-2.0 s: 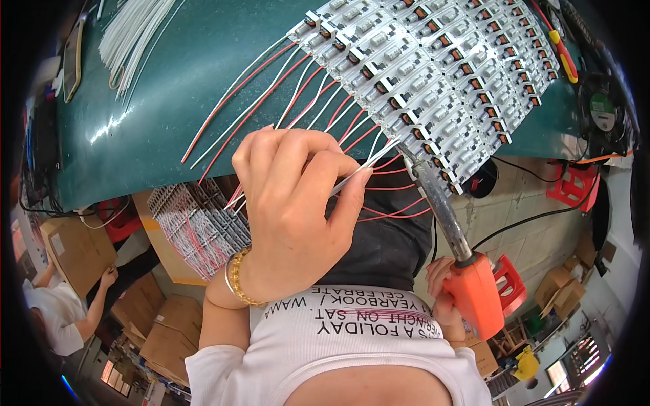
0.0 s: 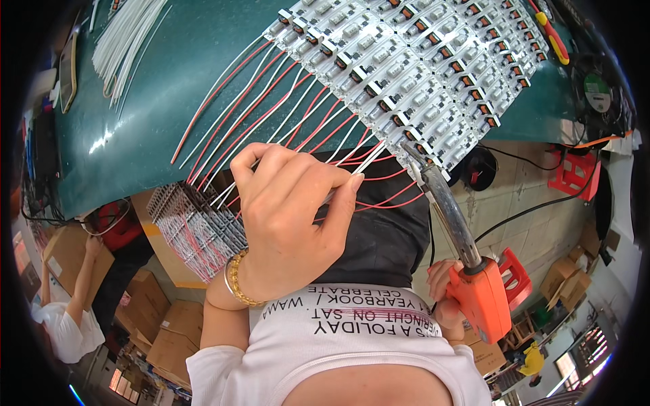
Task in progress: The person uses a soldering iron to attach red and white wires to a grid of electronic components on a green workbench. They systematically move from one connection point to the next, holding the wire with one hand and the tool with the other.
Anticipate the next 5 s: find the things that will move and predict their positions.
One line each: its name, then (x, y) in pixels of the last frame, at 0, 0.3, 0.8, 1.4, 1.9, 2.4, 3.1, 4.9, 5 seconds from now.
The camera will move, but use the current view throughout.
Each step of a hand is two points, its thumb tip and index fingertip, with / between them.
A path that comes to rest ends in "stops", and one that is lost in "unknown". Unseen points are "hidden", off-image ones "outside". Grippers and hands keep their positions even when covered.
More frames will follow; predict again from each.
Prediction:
orange soldering gun: (474, 271) (484, 273) (477, 271) (478, 273) (476, 280) (475, 284) (481, 287) (562, 145) (563, 144)
few white wires: (357, 173) (364, 177) (376, 183) (370, 180) (379, 198) (383, 202) (389, 206) hidden hidden
left hand: (347, 182)/(341, 188) (356, 186)/(347, 192) (365, 191)/(359, 193) (358, 187)/(351, 189) (365, 204)/(361, 205) unknown
right hand: (432, 288)/(437, 287) (443, 309)/(456, 254) (448, 309)/(442, 290) (439, 315)/(453, 258) (444, 324)/(449, 284) (440, 327)/(454, 274) (446, 328)/(459, 277) (534, 216)/(543, 146) (534, 216)/(542, 145)

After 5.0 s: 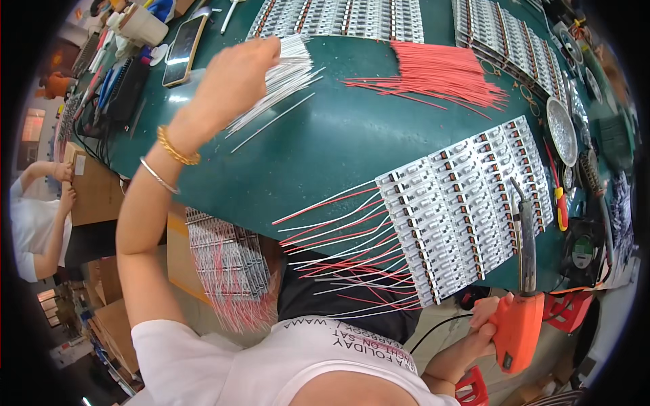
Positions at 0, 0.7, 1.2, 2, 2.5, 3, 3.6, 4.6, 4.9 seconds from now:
orange soldering gun: (527, 295) (519, 279) (500, 250) (508, 264) (494, 265) (489, 271) (499, 272) (492, 289) (501, 291)
bundle of white wires: (272, 67) (363, 164) (375, 165) (383, 168) (383, 172) (382, 172) (386, 173) (382, 177) (390, 183)
left hand: (272, 64)/(268, 63) (396, 161)/(390, 156) (410, 162)/(400, 161) (414, 168)/(411, 164) (413, 172)/(411, 168) (413, 173)/(411, 168) (413, 179)/(417, 171) (413, 180)/(416, 175) (420, 189)/(421, 185)
right hand: (489, 336)/(514, 293) (483, 325)/(504, 278) (488, 307)/(488, 272) (483, 316)/(494, 280) (479, 315)/(481, 289) (457, 318)/(466, 296) (483, 327)/(490, 281) (462, 326)/(474, 306) (480, 340)/(484, 301)

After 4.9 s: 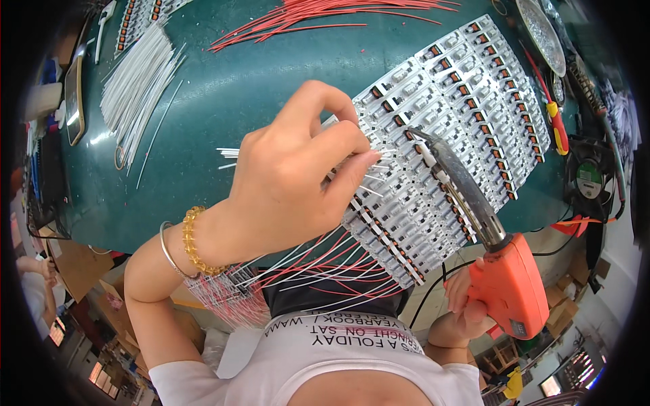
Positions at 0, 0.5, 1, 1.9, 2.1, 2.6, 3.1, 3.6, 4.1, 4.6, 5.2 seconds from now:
orange soldering gun: (499, 245) (478, 245) (489, 250) (475, 245) (488, 251) (493, 254) (479, 259) (490, 255) (480, 269) (488, 271) (498, 274)
bundle of white wires: (307, 158) (303, 165) (307, 165) (317, 177) (319, 177) (327, 183) (322, 189) (326, 189) (335, 203) (337, 204) (347, 213)
left hand: (354, 152)/(351, 148) (363, 156)/(361, 152) (363, 153)/(360, 152) (366, 165)/(367, 165) (369, 163)/(371, 166) (373, 174)/(374, 167) (372, 175)/(374, 177) (374, 178)/(378, 176) (380, 190)/(382, 190) (384, 188)/(389, 190) (388, 199)/(392, 198)
right hand: (480, 314)/(480, 255) (457, 293)/(456, 268) (473, 318)/(473, 255) (454, 314)/(457, 265) (469, 323)/(475, 262) (487, 301)/(477, 260) (454, 319)/(456, 283) (478, 297)/(472, 263) (467, 326)/(451, 310) (463, 327)/(476, 276) (474, 331)/(474, 275)

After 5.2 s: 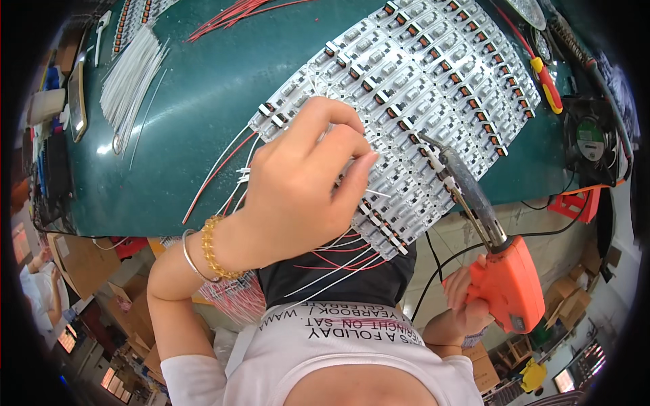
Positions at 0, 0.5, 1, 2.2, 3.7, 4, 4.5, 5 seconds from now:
orange soldering gun: (499, 247) (486, 251) (503, 246) (480, 261) (511, 226) (510, 233) (514, 250) (486, 273)
bundle of white wires: (313, 173) (318, 178) (318, 178) (326, 171) hidden hidden hidden hidden
small bunch of white wires: hidden hidden hidden hidden hidden (128, 79) (335, 217) (375, 214)
left hand: (357, 157)/(359, 154) (367, 157)/(368, 157) (371, 160)/(371, 160) (380, 182)/(380, 173) (152, 84)/(147, 78) (151, 80)/(148, 78) (333, 217)/(327, 219) (375, 212)/(367, 223)
right hand: (474, 312)/(472, 250) (457, 313)/(468, 266) (476, 314)/(482, 249) (466, 318)/(448, 298) (492, 285)/(492, 237) (485, 286)/(490, 242) (484, 312)/(488, 252) (466, 321)/(450, 302)

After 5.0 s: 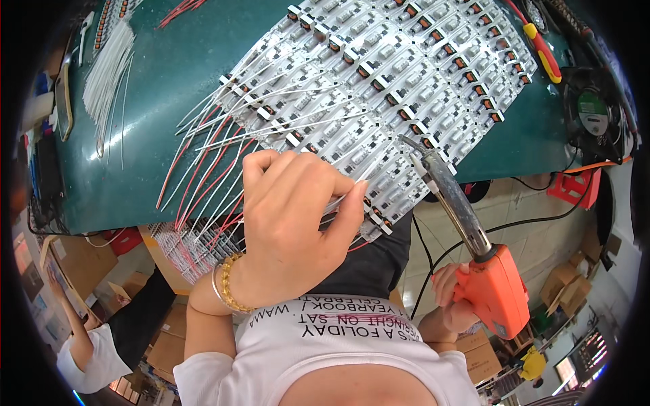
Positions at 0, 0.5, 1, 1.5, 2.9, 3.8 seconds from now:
orange soldering gun: (485, 256) (488, 261) (486, 254) (475, 253) (481, 259) (488, 275)
small bunch of white wires: (350, 189) (350, 188) (351, 187) (349, 187) (363, 190) (364, 196)
left hand: (352, 187)/(340, 200) (350, 189)/(338, 201) (348, 187)/(339, 202) (347, 186)/(338, 201) (364, 177)/(365, 188) (377, 188)/(381, 189)
right hand: (465, 310)/(447, 288) (458, 311)/(444, 294) (456, 316)/(457, 257) (445, 305)/(436, 291) (457, 313)/(443, 293) (464, 331)/(459, 281)

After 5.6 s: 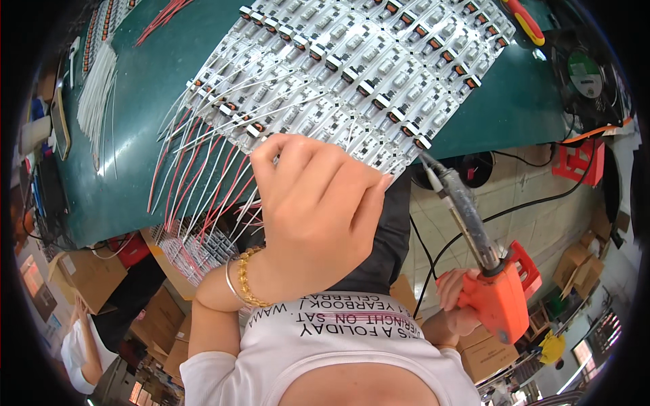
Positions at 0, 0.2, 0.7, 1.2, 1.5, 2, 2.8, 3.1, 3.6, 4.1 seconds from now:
orange soldering gun: (493, 270) (479, 265) (489, 269) (507, 252) (504, 248) (500, 243) (501, 241) (500, 241) (516, 221) (569, 187)
small bunch of white wires: (345, 188) (342, 192) (341, 194) (287, 222) (286, 218) (282, 215) (272, 227) (276, 224) (127, 155) (147, 98)
left hand: (367, 178)/(371, 181) (368, 177)/(372, 185) (372, 176)/(374, 184) (304, 196)/(297, 191) (315, 206)/(306, 200) (302, 207)/(299, 201) (296, 214)/(302, 203) (297, 212)/(308, 206) (139, 154)/(131, 150) (159, 99)/(153, 77)
right hand: (467, 331)/(467, 267) (453, 316)/(446, 298) (458, 324)/(458, 280) (475, 308)/(477, 248) (472, 308)/(475, 244) (467, 307)/(472, 240) (466, 300)/(468, 236) (466, 300)/(470, 236) (482, 284)/(484, 222) (518, 270)/(537, 182)

